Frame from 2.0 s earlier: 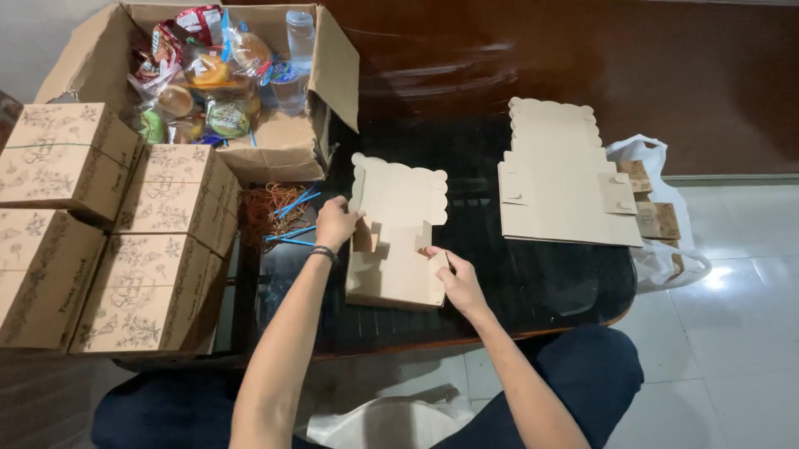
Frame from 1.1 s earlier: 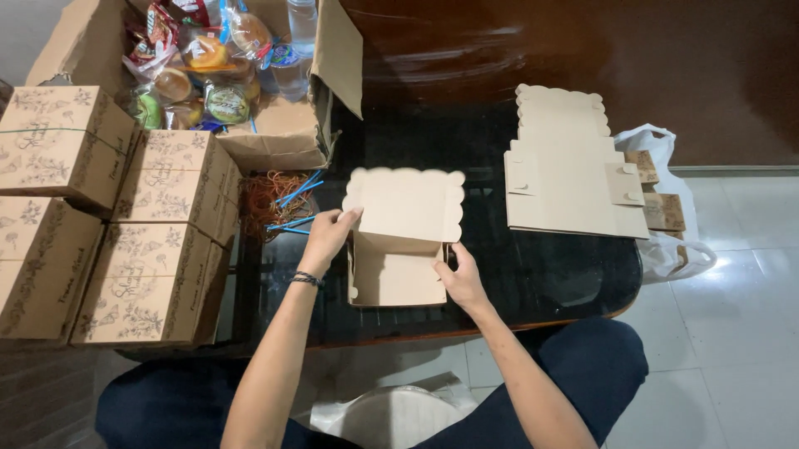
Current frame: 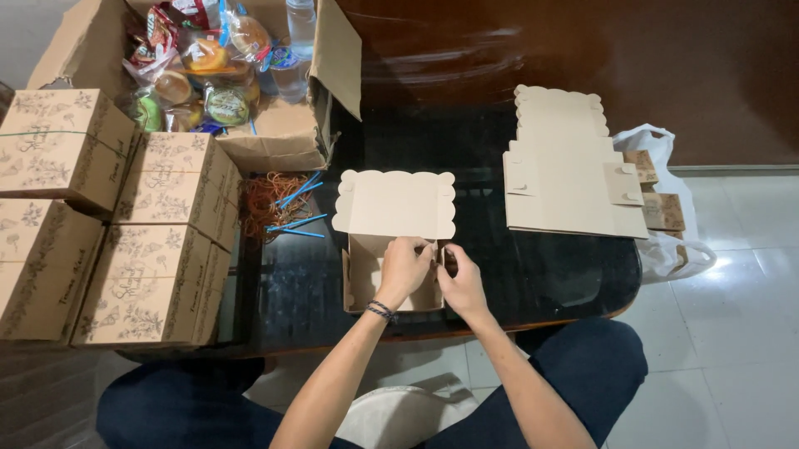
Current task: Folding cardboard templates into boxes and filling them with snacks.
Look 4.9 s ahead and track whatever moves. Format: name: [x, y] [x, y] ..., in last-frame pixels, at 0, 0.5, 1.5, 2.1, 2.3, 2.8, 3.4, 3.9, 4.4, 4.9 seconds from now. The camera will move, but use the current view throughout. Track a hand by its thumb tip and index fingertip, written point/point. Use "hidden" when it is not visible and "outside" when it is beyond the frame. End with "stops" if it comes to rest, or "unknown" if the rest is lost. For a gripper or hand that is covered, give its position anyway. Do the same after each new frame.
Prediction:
left hand: [432, 251]/[436, 252] [422, 253]/[424, 252] [427, 261]/[431, 266] [422, 259]/[427, 263] [423, 258]/[426, 264] [425, 257]/[428, 265] [430, 263]/[431, 262] [429, 263]/[429, 264] [420, 275]/[428, 266] [393, 270]/[385, 253]
right hand: [437, 267]/[439, 249] [440, 268]/[437, 273] [438, 258]/[435, 271] [442, 260]/[438, 269] [441, 260]/[435, 268] [440, 259]/[434, 266] [441, 259]/[434, 270] [438, 262]/[435, 269] [431, 267]/[436, 277] [433, 266]/[442, 280]

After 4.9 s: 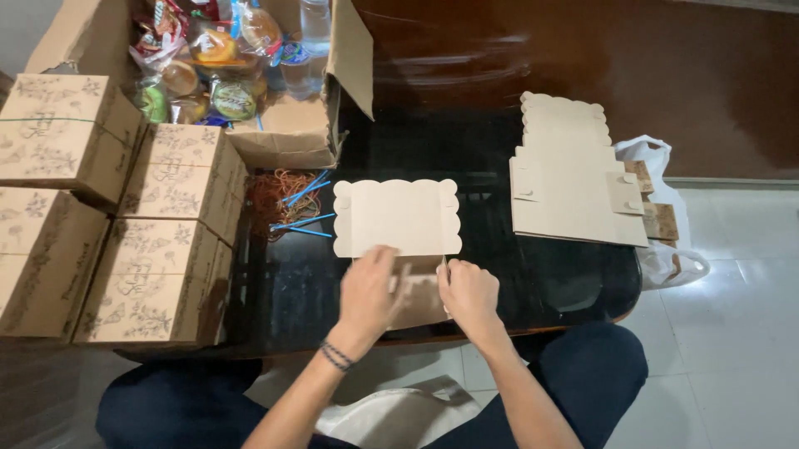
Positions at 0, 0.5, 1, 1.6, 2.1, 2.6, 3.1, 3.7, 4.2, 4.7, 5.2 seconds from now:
left hand: [407, 272]/[399, 256] [358, 291]/[344, 284] [345, 284]/[349, 284] [350, 280]/[353, 288] [354, 284]/[354, 289] [355, 284]/[354, 291] [357, 282]/[360, 287] [362, 277]/[345, 279] [351, 280]/[336, 259] [359, 277]/[345, 267] [351, 281]/[348, 281]
right hand: [444, 269]/[451, 283] [375, 258]/[386, 263] [358, 263]/[356, 269] [359, 275]/[361, 280] [358, 279]/[360, 284] [361, 279]/[356, 272] [361, 279]/[357, 274] [365, 279]/[355, 283] [365, 279]/[362, 286] [368, 281]/[365, 284] [368, 295]/[367, 291]

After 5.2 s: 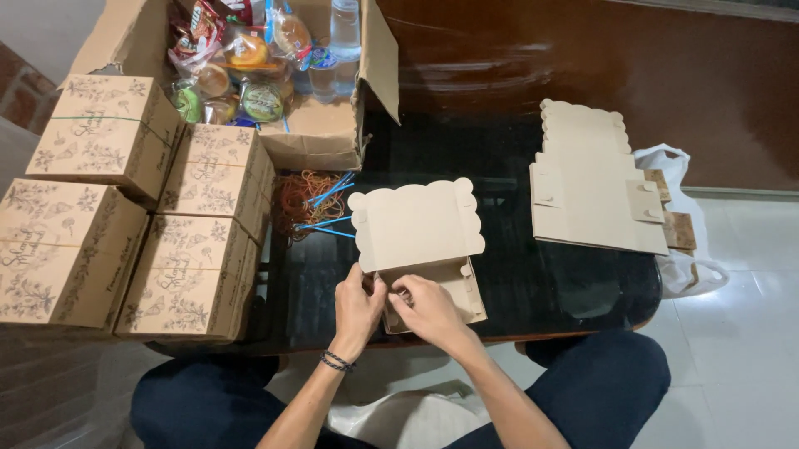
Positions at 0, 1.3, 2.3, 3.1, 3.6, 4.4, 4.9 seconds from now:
kraft cardboard snack box with scalloped lid: [421, 258] [437, 283] [457, 292] [447, 283] [433, 259] [435, 255] [432, 250]
left hand: [377, 282]/[373, 282] [388, 236]/[390, 237] [418, 271]/[425, 262] [397, 251]/[406, 253] [384, 222]/[384, 209] [510, 239]/[505, 245] [480, 244]/[480, 246]
right hand: [394, 295]/[392, 291] [486, 236]/[481, 238] [439, 270]/[440, 257] [487, 254]/[487, 252] [495, 236]/[500, 220] [494, 248]/[492, 250] [494, 241]/[491, 239]

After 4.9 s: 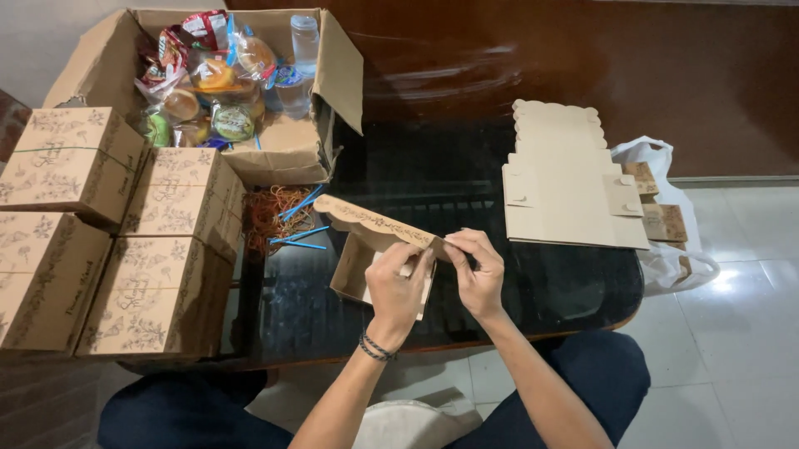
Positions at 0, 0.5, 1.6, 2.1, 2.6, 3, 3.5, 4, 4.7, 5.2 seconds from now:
kraft cardboard snack box with scalloped lid: [383, 257] [383, 250] [382, 253] [382, 252] [382, 253] [386, 250] [394, 241] [387, 244] [379, 255] [370, 262]
left hand: [430, 249]/[429, 251] [427, 249]/[441, 246] [435, 251]/[440, 250] [437, 251]/[439, 252] [441, 251]/[439, 252] [437, 248]/[442, 242] [442, 244]/[453, 236] [427, 243]/[435, 225] [327, 239]/[332, 231] [311, 245]/[320, 238]
right hand: [447, 245]/[444, 243] [440, 248]/[439, 245] [448, 245]/[445, 246] [448, 246]/[446, 246] [447, 247]/[441, 247] [447, 247]/[443, 244] [443, 241]/[449, 221] [448, 225]/[441, 206] [431, 238]/[439, 197] [346, 254]/[356, 259]

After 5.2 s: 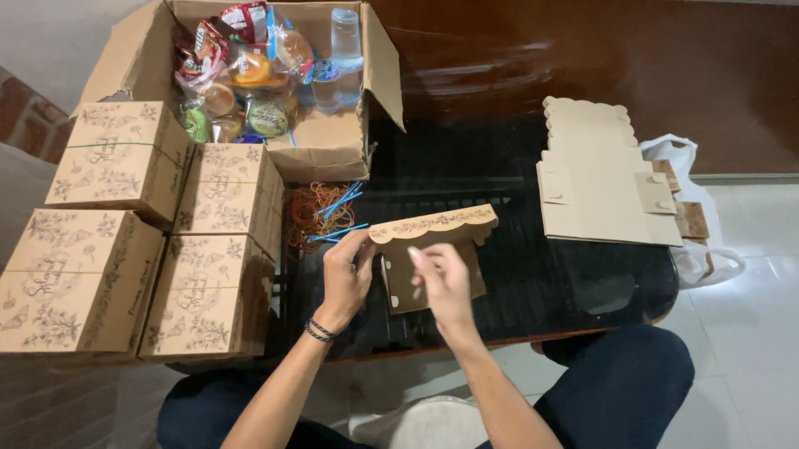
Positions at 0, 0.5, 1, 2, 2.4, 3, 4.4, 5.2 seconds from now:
kraft cardboard snack box with scalloped lid: [433, 258] [453, 265] [452, 254] [455, 247] [455, 248] [454, 249] [459, 257] [462, 256]
left hand: [372, 241]/[383, 234] [379, 248]/[402, 240] [393, 245]/[399, 239] [402, 242]/[405, 242] [400, 242]/[404, 242] [402, 247]/[406, 243] [406, 254]/[413, 256] [411, 261]/[416, 260]
right hand: [412, 250]/[417, 255] [393, 246]/[399, 255] [410, 240]/[416, 247] [413, 240]/[411, 241] [413, 243]/[414, 246] [418, 250]/[416, 253] [415, 261]/[414, 256] [422, 258]/[427, 262]

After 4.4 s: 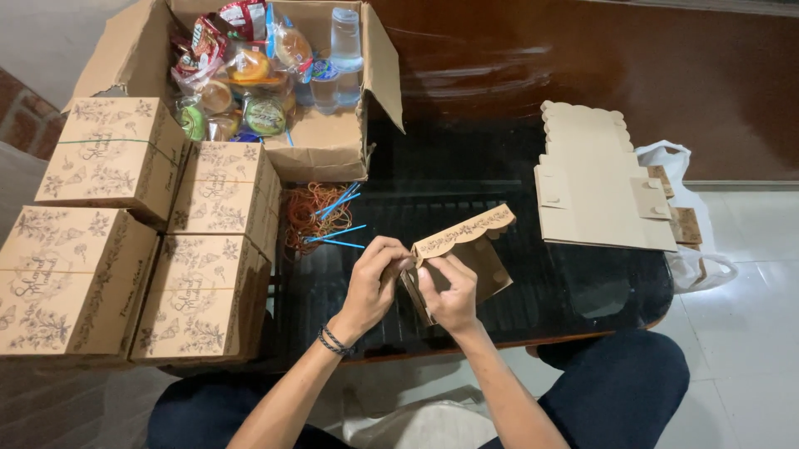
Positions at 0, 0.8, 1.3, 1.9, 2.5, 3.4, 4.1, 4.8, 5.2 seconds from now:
right hand: [415, 264]/[415, 259] [422, 262]/[427, 266] [423, 260]/[425, 265] [427, 263]/[426, 266] [424, 263]/[427, 267] [425, 266]/[430, 271] [435, 265]/[429, 265] [421, 264]/[419, 257] [424, 263]/[426, 262]

